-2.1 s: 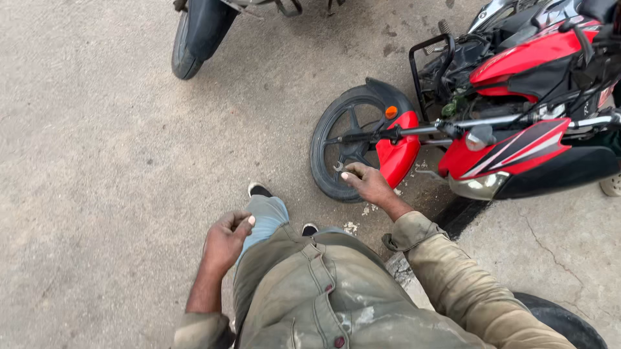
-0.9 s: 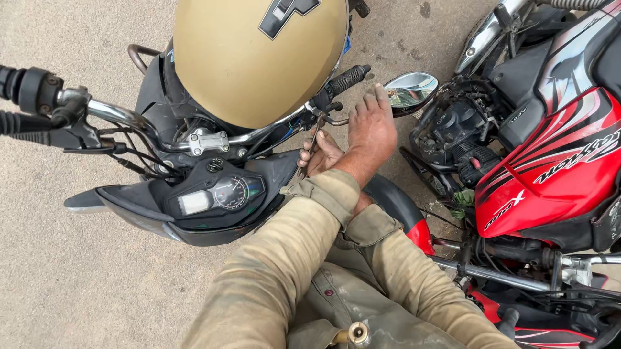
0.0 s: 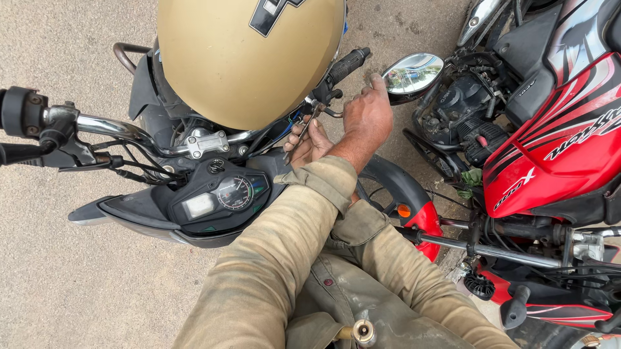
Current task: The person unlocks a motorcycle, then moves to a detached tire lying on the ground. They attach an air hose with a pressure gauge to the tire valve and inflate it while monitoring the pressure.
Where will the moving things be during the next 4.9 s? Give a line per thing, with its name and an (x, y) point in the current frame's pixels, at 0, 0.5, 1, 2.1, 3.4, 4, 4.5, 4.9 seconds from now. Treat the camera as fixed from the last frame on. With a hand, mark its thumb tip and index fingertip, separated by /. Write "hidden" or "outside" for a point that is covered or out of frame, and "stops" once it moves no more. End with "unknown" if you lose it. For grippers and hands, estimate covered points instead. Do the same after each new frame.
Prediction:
small metal wrench: (302, 134) (314, 133) (316, 128) (318, 117) (315, 120) (315, 120) (314, 120) (319, 124)
oval rear-view mirror: (412, 76) (412, 77) (412, 71) (411, 75) (412, 74) (415, 54) (412, 67) (412, 68)
left hand: (380, 110)/(369, 76) (376, 111)/(370, 79) (376, 112)/(370, 74) (323, 124)/(310, 136) (319, 127)/(308, 137) (323, 124)/(316, 133) (318, 134)/(304, 143) (325, 131)/(325, 140)
right hand: (317, 124)/(308, 121) (327, 119)/(313, 122) (325, 117)/(311, 124) (330, 125)/(349, 115) (327, 125)/(347, 118) (330, 126)/(347, 113) (329, 127)/(346, 116) (328, 122)/(341, 110)

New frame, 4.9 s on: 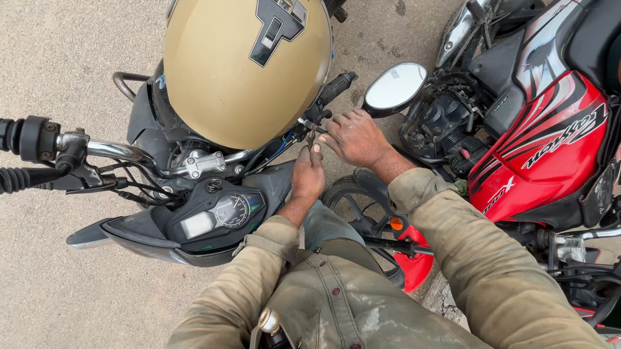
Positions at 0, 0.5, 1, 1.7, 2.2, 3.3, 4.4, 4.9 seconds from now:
small metal wrench: (311, 142) (310, 135) (309, 148) (307, 137) (309, 145) (338, 343) outside outside
left hand: (317, 147)/(318, 156) (316, 138)/(317, 143) (301, 132)/(318, 156) (301, 131)/(307, 160) (299, 131)/(315, 155) outside outside outside
right hand: (320, 139)/(332, 128) (319, 140)/(334, 131) (319, 140)/(333, 130) (317, 140)/(331, 134) (318, 138)/(333, 134) outside outside outside

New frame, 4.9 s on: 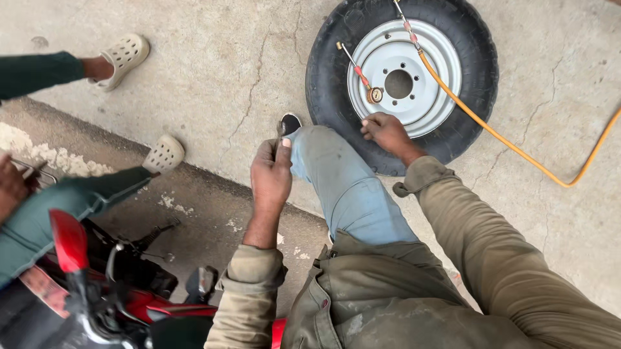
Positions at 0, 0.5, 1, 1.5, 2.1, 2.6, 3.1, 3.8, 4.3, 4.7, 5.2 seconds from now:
small metal wrench: (278, 139) outside outside outside (432, 6) (437, 22) (401, 33) (397, 42) (394, 45) (391, 51) (391, 51)
orange air hose with metal chuck: (475, 118) (475, 118) (475, 118) (475, 118) (475, 118) (419, 97) (408, 105) (381, 105) (382, 116) (430, 143) (453, 143)
left hand: (288, 154)/(289, 163) outside/(297, 7) outside outside (432, 1)/outside (431, 19)/(433, 20) (393, 39)/(389, 30) (387, 44)/(386, 35) (386, 45)/(386, 35) (383, 52)/(382, 40) (383, 51)/(383, 40)
right hand: (364, 125)/(362, 127) (392, 131)/(396, 146) (384, 30)/(376, 49) outside (399, 42)/(391, 52) (442, 40)/(429, 41) (430, 37)/(423, 35) (411, 29)/(405, 24) (407, 41)/(397, 32) (408, 40)/(400, 31) (410, 36)/(401, 28)

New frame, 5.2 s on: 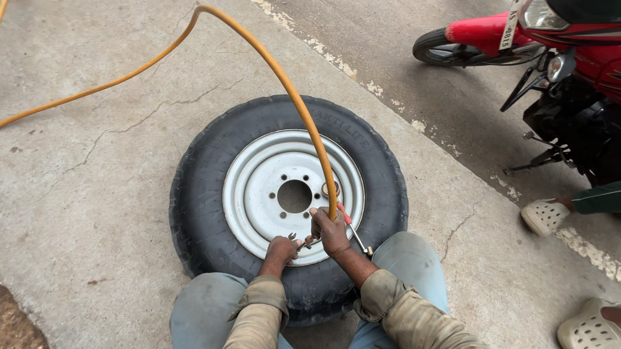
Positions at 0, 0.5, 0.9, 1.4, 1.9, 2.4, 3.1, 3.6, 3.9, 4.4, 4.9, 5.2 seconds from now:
orange air hose with metal chuck: (293, 95) (297, 97) (298, 98) (294, 99) (298, 101) (294, 104) (312, 167) (316, 172) (314, 166) (320, 166) (330, 173) (329, 174)
left hand: (302, 242)/(295, 256) (302, 242)/(296, 253) (300, 241)/(295, 254) (300, 241)/(295, 254) (299, 242)/(295, 254) (299, 241)/(295, 253) (300, 241)/(296, 253) (302, 232)/(291, 235) (303, 229)/(290, 234) (305, 232)/(292, 235) (299, 243)/(293, 250) (298, 245)/(293, 252)
right hand: (314, 210)/(320, 225) (313, 209)/(317, 224) (313, 211)/(314, 223) (310, 211)/(316, 227) (310, 211)/(316, 227) (306, 212)/(311, 227) (301, 210)/(307, 227) (304, 211)/(309, 227) (304, 213)/(310, 230) (307, 208)/(313, 223) (312, 209)/(316, 223) (311, 213)/(317, 227)

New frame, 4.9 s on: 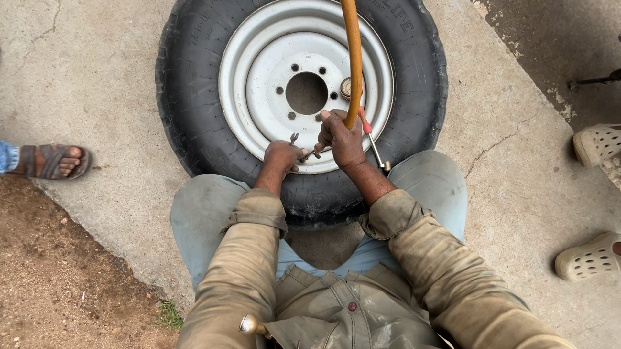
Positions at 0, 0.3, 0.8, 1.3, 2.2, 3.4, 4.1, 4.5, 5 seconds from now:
orange air hose with metal chuck: (356, 63) (355, 58) (350, 26) outside outside outside outside outside outside
right hand: (326, 113)/(329, 130) (324, 118)/(330, 135) (321, 113)/(322, 130) (312, 121)/(321, 142) (316, 113)/(325, 134) stops

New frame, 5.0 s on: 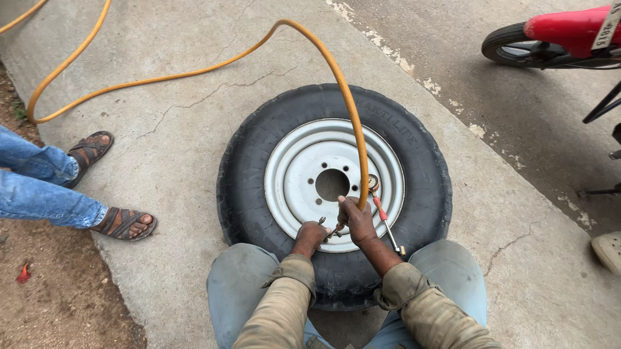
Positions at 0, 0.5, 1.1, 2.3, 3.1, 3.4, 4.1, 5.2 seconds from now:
orange air hose with metal chuck: (344, 89) (347, 87) (348, 86) (357, 124) (357, 125) (356, 126) (363, 152) (373, 149)

